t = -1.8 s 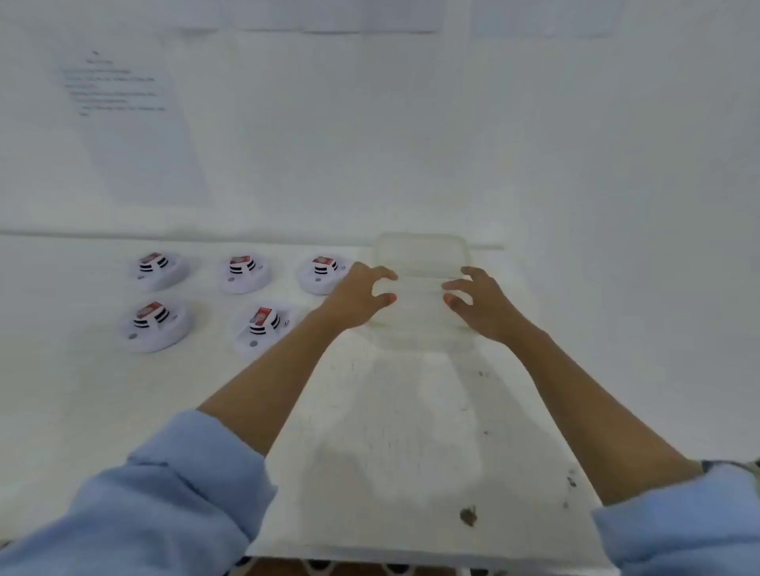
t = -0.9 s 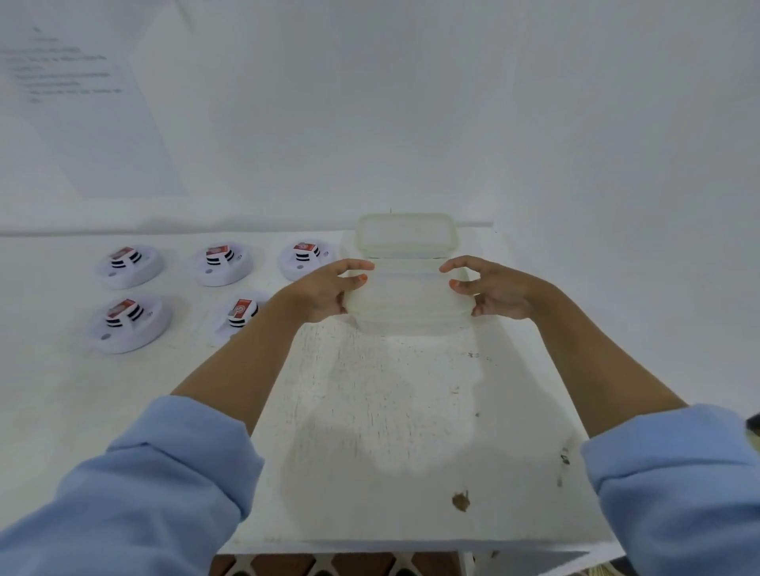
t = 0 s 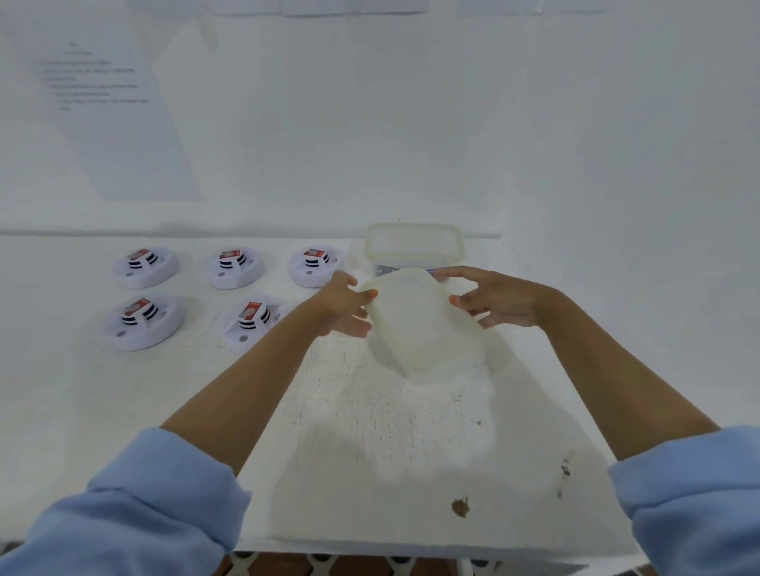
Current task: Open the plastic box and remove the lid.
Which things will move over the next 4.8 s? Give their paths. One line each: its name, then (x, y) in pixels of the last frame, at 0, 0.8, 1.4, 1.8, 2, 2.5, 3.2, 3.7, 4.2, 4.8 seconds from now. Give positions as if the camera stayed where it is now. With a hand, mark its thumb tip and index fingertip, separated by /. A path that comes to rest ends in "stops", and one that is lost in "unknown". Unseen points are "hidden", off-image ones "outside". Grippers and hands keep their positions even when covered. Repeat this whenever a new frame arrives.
clear plastic box: (424, 333) (426, 336) (422, 333) (420, 319) (418, 309) stops
clear lid with green rim: (423, 317) (425, 319) (420, 317) (419, 303) (418, 295) (422, 284) (428, 368) (420, 385) (422, 394) (422, 394)
left hand: (379, 295)/(359, 287) (398, 320)/(373, 283) (383, 288)/(367, 253) (374, 312)/(379, 273) (378, 310)/(383, 270) (360, 285)/(370, 251) (345, 389)/(360, 380) (321, 389)/(361, 393) (358, 255)/(355, 244) (378, 240)/(386, 223)
right hand: (450, 306)/(432, 279) (450, 309)/(439, 281) (454, 298)/(459, 272) (466, 289)/(467, 266) (464, 274)/(460, 268) (481, 282)/(474, 259) (505, 400)/(498, 390) (530, 395)/(479, 388) (472, 254)/(468, 243) (450, 247)/(440, 230)

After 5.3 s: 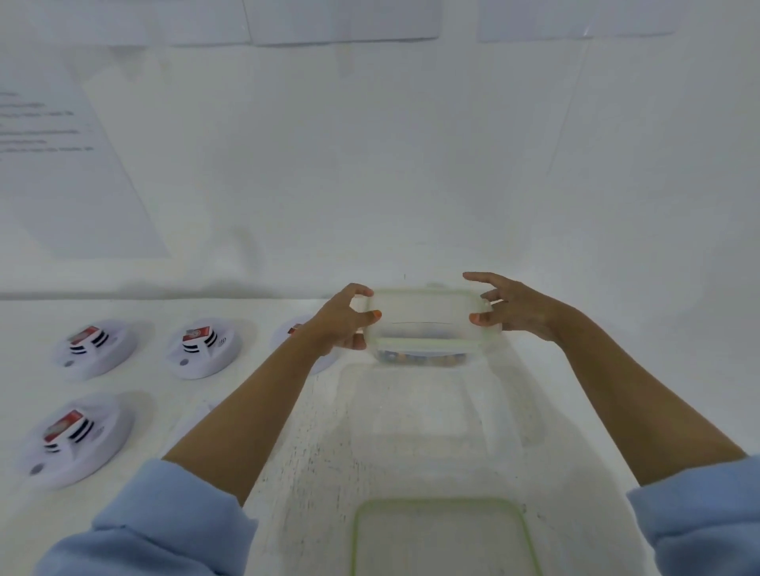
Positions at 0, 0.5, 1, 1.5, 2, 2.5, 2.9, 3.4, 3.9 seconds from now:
clear lid with green rim: (425, 317) (430, 315) (434, 316) (433, 314) (427, 315) (424, 308) (434, 291) (472, 535) outside
left hand: (384, 312)/(376, 296) (402, 304)/(373, 278) (406, 326)/(408, 297) (406, 317)/(388, 280) (382, 336)/(384, 289) (372, 318)/(372, 286) (357, 306)/(375, 267) (339, 549)/(352, 568) outside
right hand: (467, 322)/(459, 281) (459, 292)/(448, 278) (451, 307)/(439, 292) (452, 305)/(439, 288) (484, 310)/(466, 278) (473, 294)/(473, 269) (512, 300)/(500, 243) (596, 561)/(590, 558) outside

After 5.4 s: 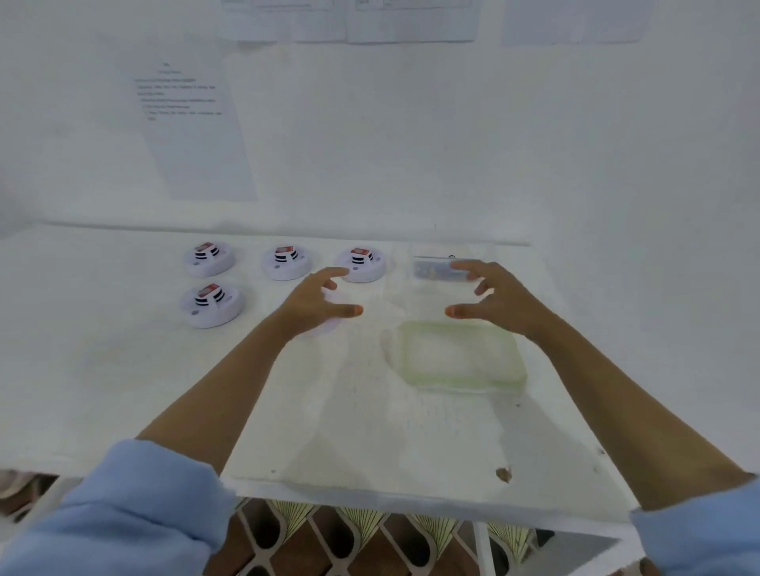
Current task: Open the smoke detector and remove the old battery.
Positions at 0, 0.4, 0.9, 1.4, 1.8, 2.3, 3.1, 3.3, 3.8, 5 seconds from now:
white round smoke detector: (318, 321) (318, 321) (316, 309) (337, 265) (404, 244) (423, 252) (410, 252) (411, 254) (415, 248) (392, 284)
white detector back plate: hidden hidden hidden hidden (410, 239) (425, 249) (413, 248) (413, 250) (417, 244) (447, 355)
left hand: (362, 308)/(350, 271) (299, 324)/(300, 272) (303, 337)/(309, 298) (332, 301)/(341, 237) (408, 280)/(397, 217) (429, 289)/(415, 226) (412, 289)/(405, 228) (411, 287)/(405, 229) (416, 278)/(411, 223) (403, 327)/(384, 255)
right hand: (445, 310)/(448, 263) (316, 320)/(337, 273) (311, 333)/(323, 293) (328, 261)/(347, 218) (412, 241)/(411, 225) (427, 253)/(432, 229) (419, 271)/(411, 231) (419, 273)/(412, 235) (424, 269)/(412, 228) (433, 297)/(429, 270)

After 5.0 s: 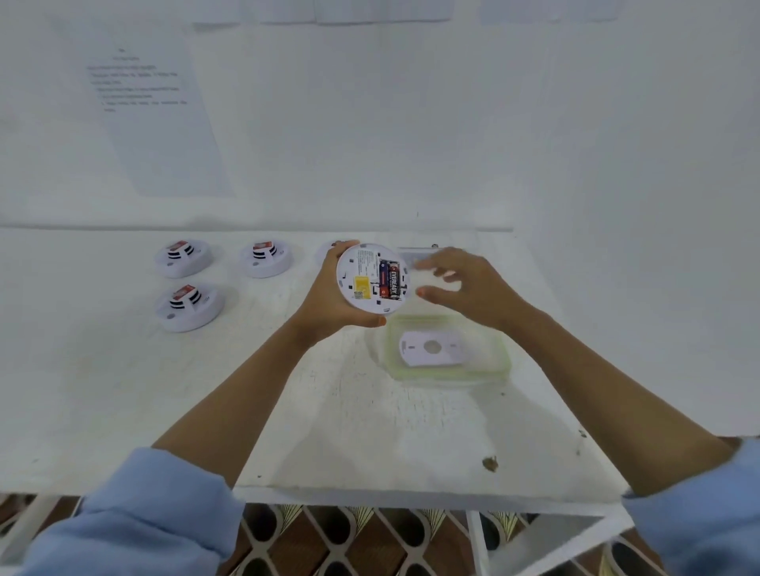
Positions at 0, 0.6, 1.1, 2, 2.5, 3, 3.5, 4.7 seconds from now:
white round smoke detector: (374, 279) (377, 237) (388, 230) (396, 225) stops
blue and red battery: (384, 279) (384, 279) (384, 279) (384, 279) (384, 279) (384, 279) (384, 279) (407, 226)
left hand: (387, 324)/(365, 250) (380, 283)/(377, 214) (387, 271)/(382, 211) (400, 260)/(393, 206) (395, 267)/(389, 210) (398, 268)/(391, 210) stops
right hand: (416, 291)/(411, 263) (387, 249)/(381, 218) (395, 238)/(391, 211) (401, 241)/(406, 217) (403, 245)/(413, 231) (403, 244)/(415, 232) (405, 246)/(416, 232) (405, 245)/(410, 230)

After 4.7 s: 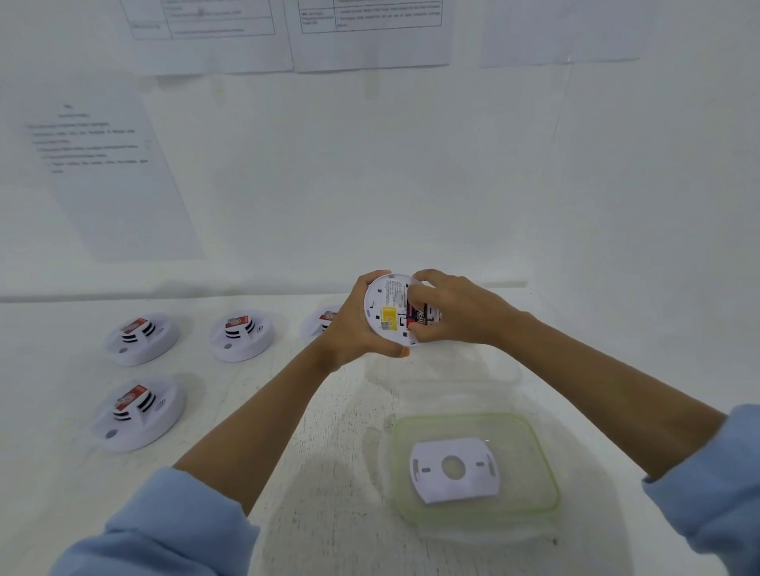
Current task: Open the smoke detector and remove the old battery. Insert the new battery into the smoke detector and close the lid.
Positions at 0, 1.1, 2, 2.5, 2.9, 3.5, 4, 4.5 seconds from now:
white round smoke detector: (399, 309) (396, 307) (363, 300) (368, 298) (385, 299) (392, 297) (376, 290) (370, 284)
blue and red battery: (413, 312) (408, 308) (420, 332) (486, 373) stops
black Eveready battery: (423, 312) (423, 312) (423, 312) (423, 312) (403, 295) (413, 286) (470, 376) (470, 376)
left hand: (404, 356)/(397, 283) (396, 355)/(390, 283) (376, 346)/(355, 274) (378, 344)/(358, 272) (395, 345)/(377, 272) (403, 345)/(383, 271) (387, 332)/(365, 266) (382, 323)/(359, 262)
right hand: (410, 327)/(415, 305) (410, 321)/(402, 289) (412, 361)/(419, 323) (404, 303)/(405, 284) (397, 289)/(405, 283) (411, 283)/(416, 274) (452, 311)/(450, 312) (403, 324)/(406, 321)

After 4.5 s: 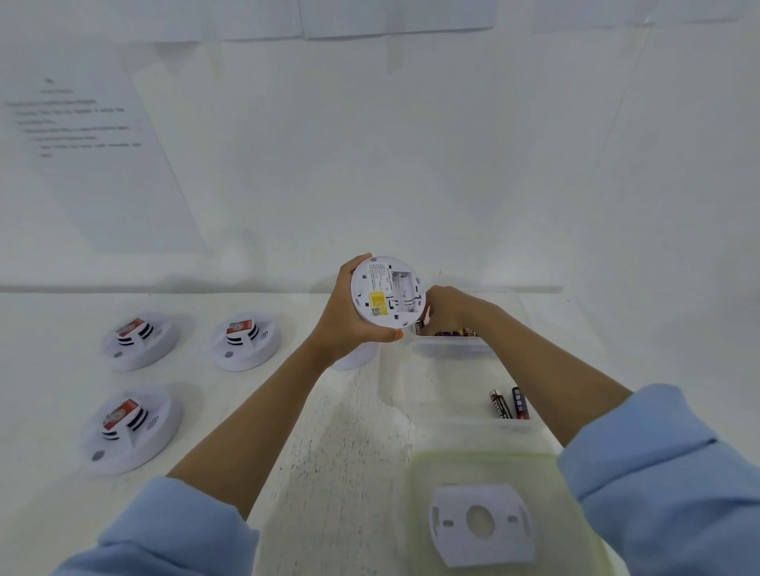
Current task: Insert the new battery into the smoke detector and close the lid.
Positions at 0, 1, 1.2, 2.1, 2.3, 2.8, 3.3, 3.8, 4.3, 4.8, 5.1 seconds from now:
white round smoke detector: (387, 292) (402, 302) (411, 299) (391, 297) (389, 296) (398, 293) (400, 306) (409, 409) (403, 455) (393, 393) (396, 354)
white detector back plate: (481, 523) (481, 523) (481, 523) (481, 523) (481, 523) (481, 523) (481, 523) (481, 523) (476, 522) (458, 391) (398, 354)
black and silver battery: hidden hidden hidden hidden hidden (422, 282) (428, 304) (430, 401) (430, 401) (430, 401) hidden
left hand: (399, 338)/(375, 266) (406, 357)/(392, 274) (414, 355)/(404, 270) (400, 346)/(380, 270) (397, 344)/(377, 270) (409, 348)/(387, 268) (411, 365)/(392, 277) (425, 489)/(398, 362) (418, 547)/(387, 401) (414, 471)/(392, 349) (406, 423)/(390, 312)
right hand: (422, 335)/(426, 331) (419, 322)/(414, 297) (422, 317)/(418, 279) (425, 335)/(432, 332) (423, 330)/(424, 321) (416, 280)/(416, 259) (429, 300)/(417, 288) (483, 455)/(479, 419) (490, 564)/(463, 473) (466, 432)/(446, 348) (397, 392)/(388, 321)

